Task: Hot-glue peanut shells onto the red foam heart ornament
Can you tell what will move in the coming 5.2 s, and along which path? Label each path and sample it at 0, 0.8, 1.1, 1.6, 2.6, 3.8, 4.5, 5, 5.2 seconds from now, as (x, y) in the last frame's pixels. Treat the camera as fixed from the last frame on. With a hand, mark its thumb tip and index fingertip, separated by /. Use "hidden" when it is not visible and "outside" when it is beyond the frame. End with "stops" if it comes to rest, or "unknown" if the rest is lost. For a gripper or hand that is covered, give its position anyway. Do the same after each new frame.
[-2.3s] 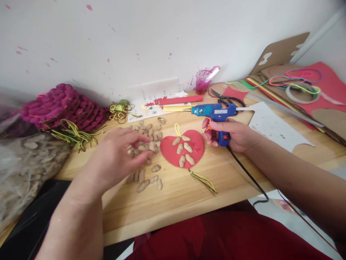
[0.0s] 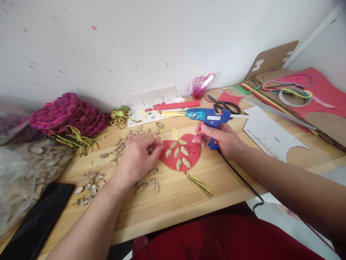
blue hot glue gun: (211, 119) (205, 125) stops
slim peanut shell: (174, 145) (169, 138) hidden hidden hidden hidden hidden hidden hidden
left hand: (160, 147)/(162, 148) (167, 140)/(166, 140) (151, 131)/(149, 132) (149, 127)/(149, 128) (161, 125)/(165, 126) (158, 125)/(160, 125) (161, 128)/(165, 125) (162, 140)/(165, 141) (165, 151)/(164, 151)
right hand: (199, 125)/(198, 131) (194, 132)/(195, 138) stops

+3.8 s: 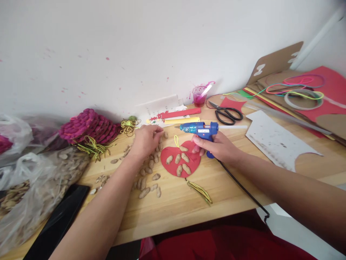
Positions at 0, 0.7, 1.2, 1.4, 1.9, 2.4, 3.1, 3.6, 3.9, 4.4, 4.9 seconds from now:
peanut shell: (169, 160) (169, 160) (169, 160) (169, 160) (171, 156) (176, 151) stops
left hand: (161, 133)/(163, 132) (163, 135)/(167, 132) (163, 148)/(166, 148) (166, 158)/(165, 158) (171, 155)/(167, 157) (177, 150)/(173, 153) (160, 146)/(161, 147) (222, 213)/(207, 202) (234, 229)/(223, 214) (224, 215)/(218, 214) (218, 204)/(216, 201)
right hand: (191, 138)/(195, 145) (191, 139)/(194, 145) (192, 139)/(194, 145) (191, 139)/(195, 145) (191, 139)/(194, 145) (191, 140)/(194, 145) (192, 138)/(195, 144) (193, 134)/(194, 139) stops

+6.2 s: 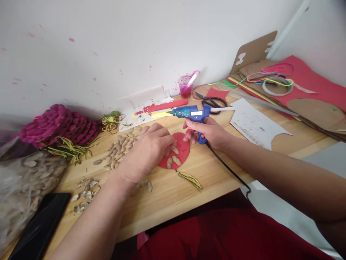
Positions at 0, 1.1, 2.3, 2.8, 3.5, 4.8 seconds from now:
blue hot glue gun: (194, 114) (193, 115) (193, 115) (206, 108) (206, 126) (203, 130)
peanut shell: (175, 150) (176, 150) (177, 151) (171, 137) (162, 130) (165, 133)
left hand: (173, 144)/(174, 146) (173, 147)/(176, 147) (179, 153)/(177, 152) (169, 138)/(170, 137) (160, 132)/(161, 133) (162, 133)/(163, 137)
right hand: (183, 121)/(185, 128) (181, 122)/(185, 129) (182, 122)/(184, 129) (195, 113)/(191, 121) (204, 133)/(195, 148) (200, 138)/(196, 153)

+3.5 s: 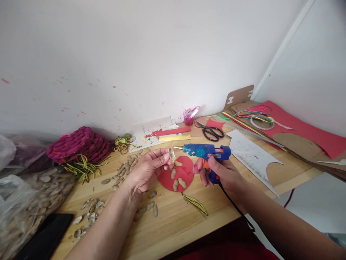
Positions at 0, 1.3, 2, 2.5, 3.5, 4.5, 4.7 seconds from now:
blue hot glue gun: (208, 152) (206, 156) (206, 155) (207, 155) (204, 161) stops
right hand: (207, 158)/(200, 171) (204, 162)/(201, 175) (204, 162)/(203, 174) (204, 161)/(203, 173) (201, 168)/(200, 179) stops

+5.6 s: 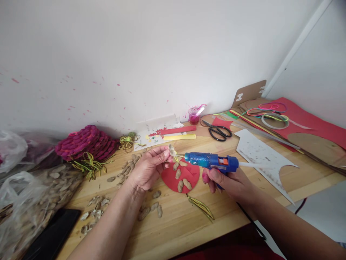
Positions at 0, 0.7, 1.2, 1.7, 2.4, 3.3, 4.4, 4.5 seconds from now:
blue hot glue gun: (212, 162) (213, 162) (209, 144) (196, 139) stops
peanut shell: (172, 151) (172, 151) (180, 159) (187, 171) stops
left hand: (172, 152)/(170, 154) (173, 152)/(171, 154) (181, 161)/(179, 157) (183, 174)/(193, 171) (182, 174)/(191, 172) (182, 175)/(191, 170) (183, 171)/(189, 172) (183, 170)/(190, 172)
right hand: (208, 170)/(207, 181) (208, 169)/(207, 180) (205, 144)/(201, 157) (193, 140)/(192, 152) (191, 141)/(192, 151) stops

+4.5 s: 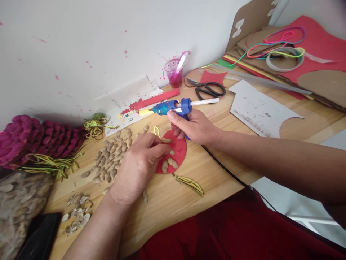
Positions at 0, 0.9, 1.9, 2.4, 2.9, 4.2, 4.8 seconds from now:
blue hot glue gun: (173, 109) (173, 109) (174, 110) (173, 110) (178, 106) (179, 126) (180, 125)
peanut shell: (159, 156) (159, 156) (159, 156) (159, 156) (155, 148) (127, 140) (128, 141)
left hand: (164, 150)/(174, 150) (166, 147)/(171, 154) (150, 152)/(152, 154) (156, 156)/(158, 159) (155, 153)/(154, 151) (129, 142)/(133, 148) (129, 143)/(134, 147)
right hand: (167, 111)/(173, 126) (167, 112)/(173, 126) (166, 112)/(173, 126) (166, 112)/(173, 126) (170, 109)/(173, 123) (174, 135)/(184, 153) (174, 135)/(184, 151)

